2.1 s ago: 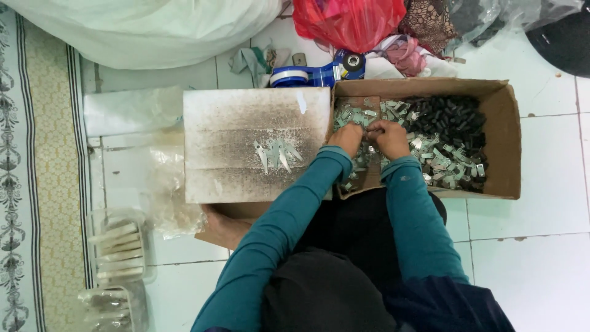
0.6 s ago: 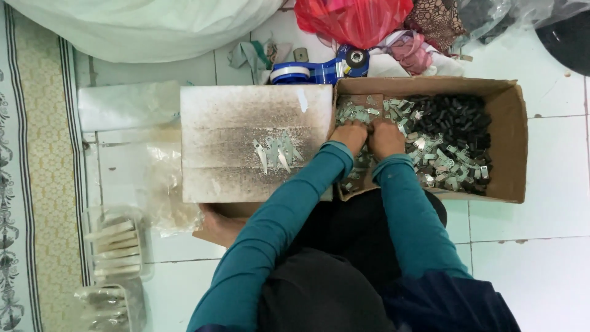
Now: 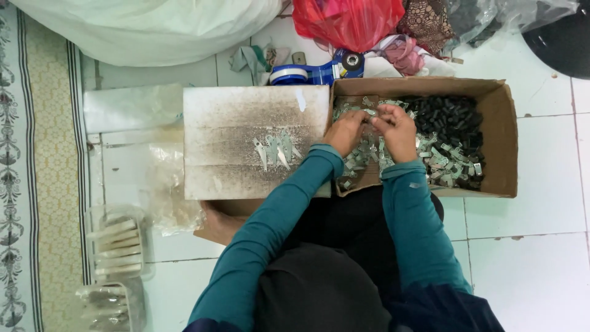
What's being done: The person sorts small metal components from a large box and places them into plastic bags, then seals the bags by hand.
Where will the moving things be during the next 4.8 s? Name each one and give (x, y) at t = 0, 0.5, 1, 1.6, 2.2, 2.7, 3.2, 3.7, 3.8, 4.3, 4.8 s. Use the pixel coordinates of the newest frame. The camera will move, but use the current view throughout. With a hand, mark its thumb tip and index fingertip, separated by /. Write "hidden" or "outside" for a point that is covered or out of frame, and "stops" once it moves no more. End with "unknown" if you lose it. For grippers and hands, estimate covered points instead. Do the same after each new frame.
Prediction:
clear plastic bag: hidden hidden hidden hidden hidden hidden hidden hidden hidden (88, 196) (108, 141)
left hand: (364, 124)/(367, 116) (295, 152)/(285, 138) (369, 146)/(374, 136) (353, 156)/(353, 159) (276, 151)/(281, 137) (272, 152)/(269, 137) (167, 181)/(153, 172) (166, 182)/(159, 170) (154, 181)/(150, 168) (71, 163)/(73, 140) (27, 134)/(26, 108)
right hand: (373, 119)/(378, 108) (296, 133)/(294, 126) (379, 132)/(386, 129) (377, 136)/(385, 131) (308, 136)/(310, 126) (272, 142)/(269, 134) (172, 175)/(170, 175) (186, 180)/(192, 183) (178, 178)/(181, 179) (114, 171)/(95, 123) (200, 149)/(177, 140)

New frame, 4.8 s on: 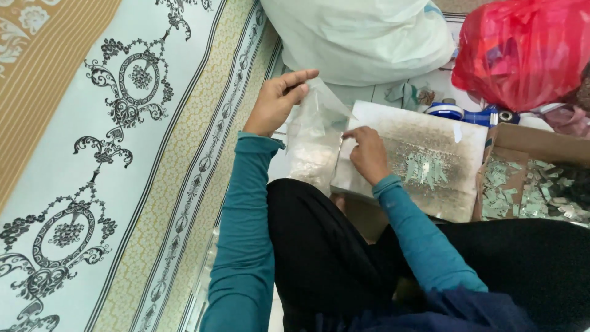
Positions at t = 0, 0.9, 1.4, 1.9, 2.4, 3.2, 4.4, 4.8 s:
clear plastic bag: (318, 115) (364, 123) (422, 150) (417, 153) (398, 147) (414, 155) (420, 166) (426, 148)
left hand: (309, 86)/(315, 71) (304, 89)/(306, 78) (424, 162)/(412, 131) (397, 151)/(402, 127) (372, 144)/(389, 141) (391, 139)/(407, 125) (400, 158)/(411, 145) (399, 141)/(409, 122)
right hand: (359, 148)/(344, 136) (403, 125)/(405, 127) (408, 139)/(405, 141) (405, 149)/(403, 151) (410, 152)/(415, 148) (429, 131)/(437, 116) (449, 136)/(452, 128) (448, 131)/(450, 125)

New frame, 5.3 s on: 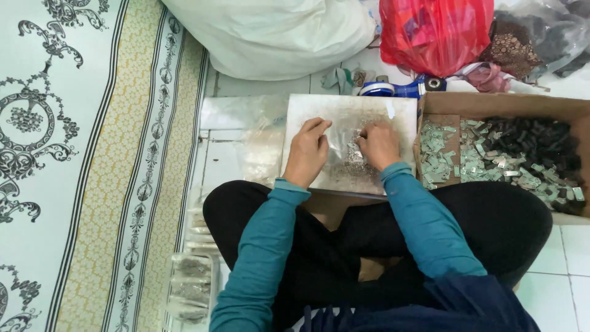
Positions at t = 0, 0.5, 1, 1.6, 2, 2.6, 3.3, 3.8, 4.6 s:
clear plastic bag: (346, 140) (356, 144) (326, 111) (360, 146) (357, 144) (339, 124) (360, 134) (367, 133) (332, 114)
left hand: (321, 136)/(329, 121) (332, 133)/(339, 116) (297, 116)/(303, 86) (339, 143)/(348, 126) (337, 138)/(344, 120) (317, 120)/(323, 95) (337, 127)/(342, 107) (347, 128)/(354, 107) (315, 111)/(320, 81)
right hand: (361, 140)/(364, 135) (365, 106)/(370, 99) (374, 133)/(379, 130) (382, 139)/(378, 125) (362, 122)/(361, 112) (372, 150)/(375, 147) (368, 107)/(373, 104) (376, 106)/(378, 105) (357, 146)/(360, 138)

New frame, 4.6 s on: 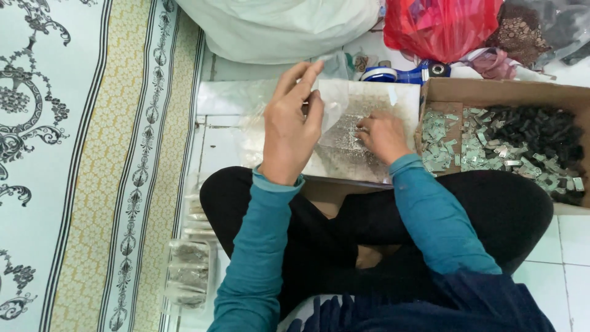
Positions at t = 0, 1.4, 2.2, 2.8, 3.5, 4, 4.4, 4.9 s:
clear plastic bag: (332, 97) (329, 104) (352, 109) (350, 115) (357, 129) (334, 109) (352, 128) (348, 113)
left hand: (314, 93)/(320, 61) (304, 95)/(307, 61) (325, 111)/(328, 87) (326, 117)/(331, 91) (337, 130)/(341, 108) (306, 108)/(308, 76) (331, 128)/(336, 104) (322, 115)/(325, 93)
right hand: (357, 133)/(360, 124) (356, 142)/(361, 137) (388, 92)/(384, 82) (372, 141)/(378, 139) (365, 105)/(366, 101) (372, 131)/(371, 124) (374, 122)/(377, 116) (373, 97)/(375, 88)

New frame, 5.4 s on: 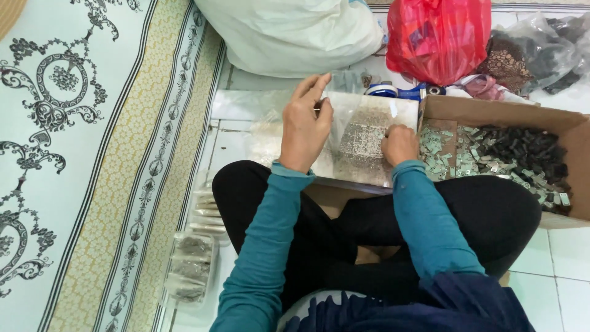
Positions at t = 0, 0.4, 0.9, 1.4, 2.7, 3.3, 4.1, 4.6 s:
clear plastic bag: (343, 103) (353, 116) (345, 113) (345, 132) (359, 140) (358, 136) (361, 131) (362, 136)
pointed metal blade: hidden (384, 94) (356, 101) hidden hidden hidden hidden hidden
left hand: (321, 100)/(326, 73) (330, 110)/(334, 90) (327, 100)/(325, 76) (314, 96)/(314, 73) (371, 150)/(373, 129) (343, 148)/(338, 133) (355, 154)/(353, 151) (355, 148)/(353, 147)
right hand: (388, 137)/(389, 135) (388, 92)/(395, 86) (327, 132)/(343, 98) (352, 118)/(349, 113) (360, 170)/(355, 166) (365, 136)/(371, 132) (369, 154)/(366, 135) (377, 145)/(375, 147)

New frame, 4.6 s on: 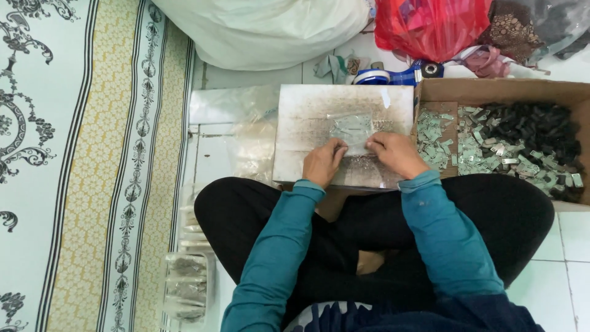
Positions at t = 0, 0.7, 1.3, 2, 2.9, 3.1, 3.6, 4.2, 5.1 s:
left hand: (345, 149)/(342, 147) (341, 149)/(344, 145) (340, 143)/(341, 142) (344, 142)/(339, 141) (338, 133)/(347, 135) (339, 134)/(346, 137) stops
right hand: (369, 143)/(367, 144) (367, 145)/(365, 144) (365, 146)/(368, 140) (365, 142)/(367, 137) (408, 72)/(409, 68) (416, 75)/(414, 70) (408, 79)/(411, 78) (422, 70)/(426, 54) (423, 71)/(432, 56)

